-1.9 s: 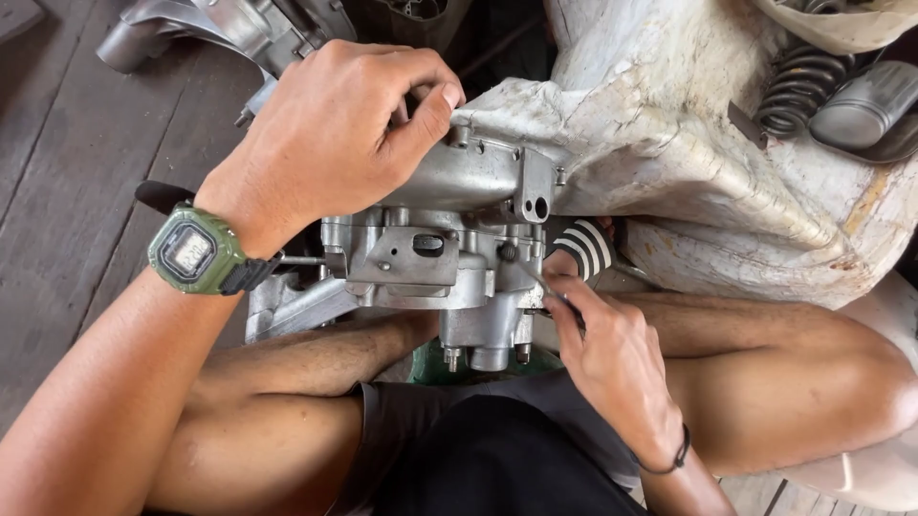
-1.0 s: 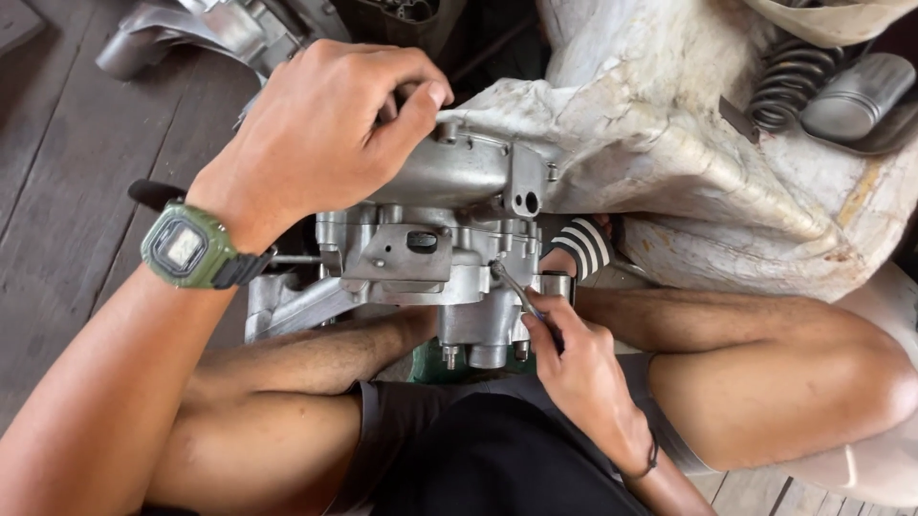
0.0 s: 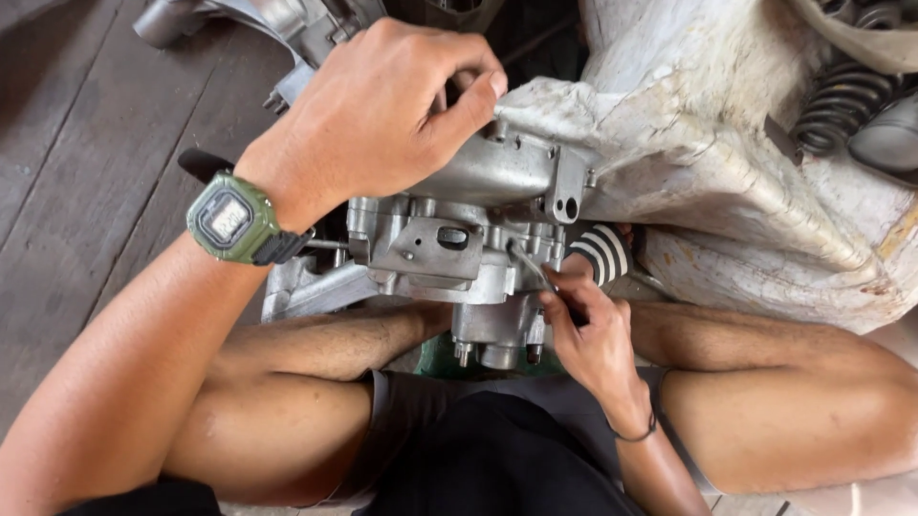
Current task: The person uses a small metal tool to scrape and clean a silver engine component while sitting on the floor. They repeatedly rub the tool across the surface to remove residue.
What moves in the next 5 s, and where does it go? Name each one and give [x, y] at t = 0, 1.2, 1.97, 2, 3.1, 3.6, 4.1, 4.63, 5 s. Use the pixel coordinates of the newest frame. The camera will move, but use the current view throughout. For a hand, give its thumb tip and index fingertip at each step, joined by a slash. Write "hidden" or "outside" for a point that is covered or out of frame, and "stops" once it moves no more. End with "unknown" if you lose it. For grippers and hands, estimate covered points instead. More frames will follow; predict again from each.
small metal cleaning brush: [539, 275] [544, 274] [555, 268] [557, 266] [528, 297] [527, 289] [514, 287] [521, 280] [511, 275]
left hand: [498, 82]/[490, 102] [498, 84]/[491, 103] [501, 84]/[495, 103] [501, 82]/[495, 102] [498, 82]/[485, 112] [498, 85]/[485, 106] [494, 87]/[482, 106] [491, 87]/[469, 115] [493, 88]/[471, 116]
right hand: [546, 293]/[546, 287] [542, 292]/[546, 280] [563, 291]/[566, 276] [564, 291]/[568, 275] [536, 321]/[541, 307] [541, 303]/[539, 291] [526, 299]/[526, 288] [554, 311]/[528, 283] [548, 306]/[528, 279]

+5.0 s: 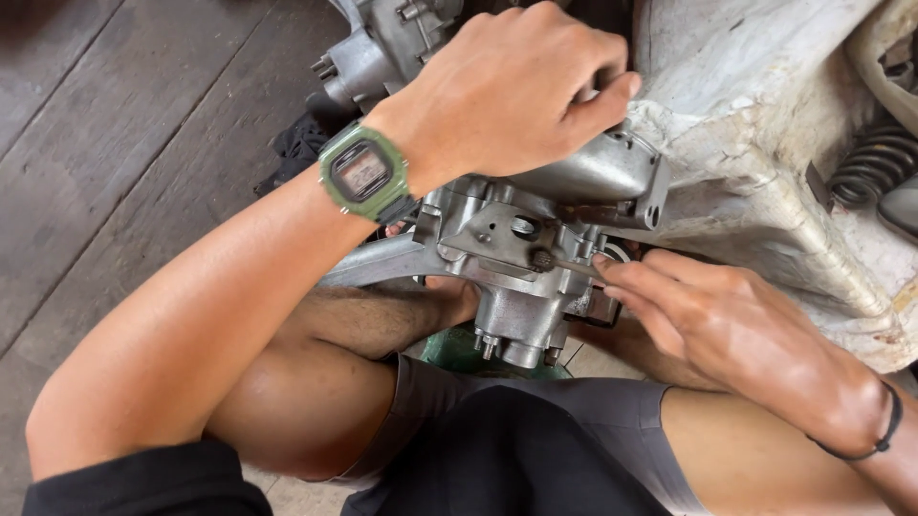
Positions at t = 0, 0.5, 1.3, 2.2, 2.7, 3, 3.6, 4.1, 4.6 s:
small metal cleaning brush: [582, 268] [530, 258] [548, 258] [555, 248] [551, 271] [528, 251] [526, 238] [534, 241] [523, 261]
right hand: [617, 304]/[600, 274] [603, 280]/[547, 263] [584, 289]/[557, 256] [582, 275]/[591, 272] [573, 305]/[593, 304] [544, 283]/[560, 280] [545, 263]/[560, 262] [537, 271]/[551, 260] [537, 286]/[554, 281]

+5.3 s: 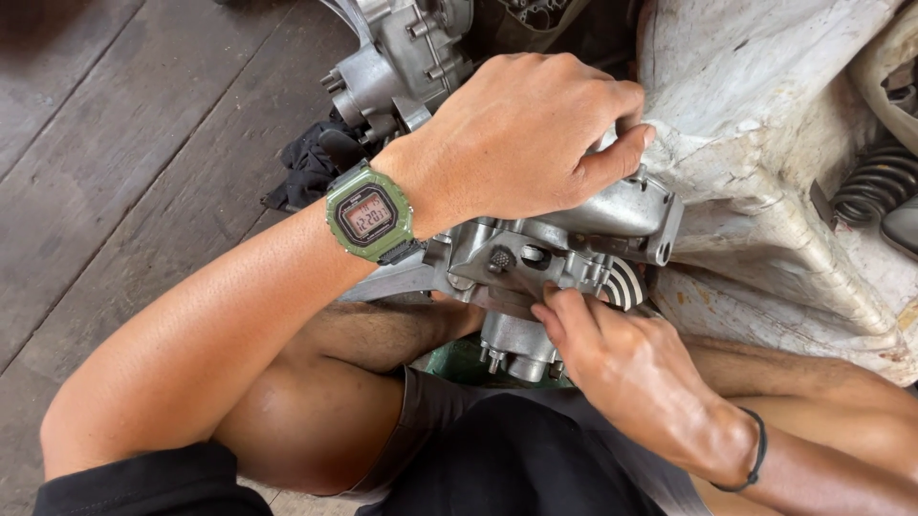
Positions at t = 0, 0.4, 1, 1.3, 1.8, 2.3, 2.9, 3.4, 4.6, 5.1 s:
small metal cleaning brush: [535, 284] [546, 267] [544, 270] [543, 275] [532, 278] outside outside [572, 351] [547, 293] [529, 291]
left hand: [649, 133]/[596, 141] [644, 134]/[597, 139] [641, 132]/[607, 142] [644, 135]/[611, 144] [648, 135]/[620, 145] [639, 131]/[620, 138] [633, 123]/[619, 129] [635, 129]/[621, 134] [659, 141]/[608, 153] [650, 150]/[577, 170]
right hand: [540, 314]/[567, 321] [548, 302]/[574, 300] [553, 294]/[568, 289] [551, 295]/[571, 294] [546, 312]/[556, 314] outside outside [586, 369]/[589, 339] [567, 323]/[566, 315] [534, 306]/[532, 278]

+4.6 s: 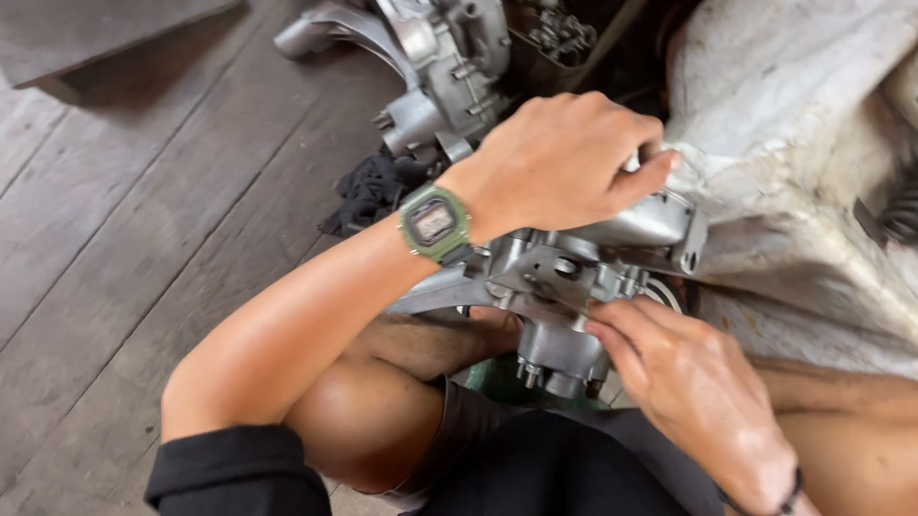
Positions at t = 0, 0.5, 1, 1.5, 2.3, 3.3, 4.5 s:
small metal cleaning brush: [577, 302] [560, 302] [570, 302] [582, 307] [597, 287] [597, 272] [584, 260]
left hand: [673, 160]/[629, 173] [661, 168]/[600, 188] [681, 181]/[636, 170] [680, 182]/[624, 182] [683, 179]/[640, 183] [686, 179]/[640, 184] [645, 247]/[634, 169]
right hand: [595, 331]/[595, 324] [564, 316]/[563, 290] [579, 296]/[582, 298] [587, 312]/[593, 309] [616, 291]/[611, 296] [617, 276]/[614, 256] [617, 292]/[598, 258]

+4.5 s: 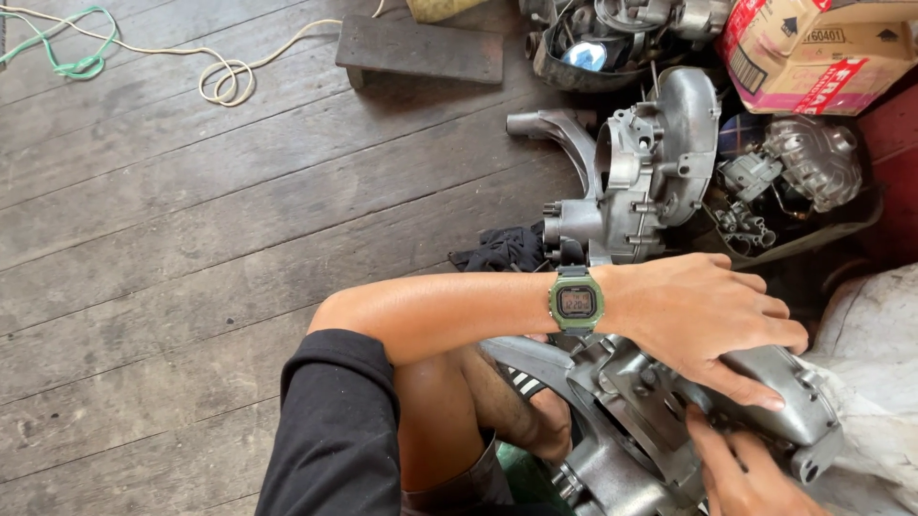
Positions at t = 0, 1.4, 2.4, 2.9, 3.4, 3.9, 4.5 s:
small metal cleaning brush: [686, 403] [677, 409] [691, 410] [674, 420] [687, 413] [673, 423] [681, 436]
right hand: [704, 450]/[701, 409] [728, 479]/[692, 412] [729, 480]/[702, 418] outside/[680, 429] [728, 509]/[698, 424] outside/[684, 433] [701, 510]/[691, 452]

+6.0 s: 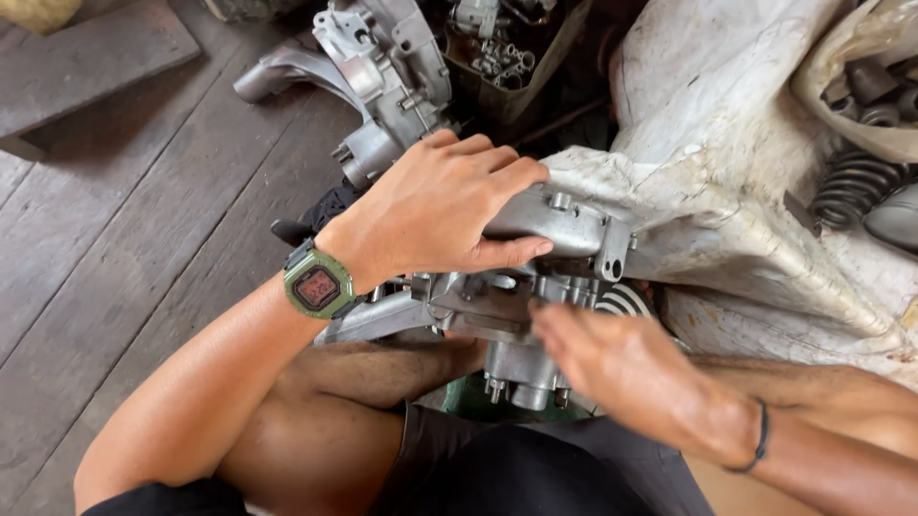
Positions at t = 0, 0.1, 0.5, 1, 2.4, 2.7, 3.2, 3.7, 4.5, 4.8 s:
small metal cleaning brush: [516, 297] [518, 294] [521, 292] [509, 299] [538, 330] [564, 306] [563, 320] [562, 321] [586, 307] [567, 316]
right hand: [588, 326]/[532, 315] [595, 323]/[535, 306] [583, 309]/[537, 287] [565, 337]/[530, 309] [570, 366]/[557, 342] [596, 346]/[585, 323] [590, 356]/[575, 328] [647, 343]/[579, 318] [664, 330]/[607, 312] [601, 361]/[581, 330]

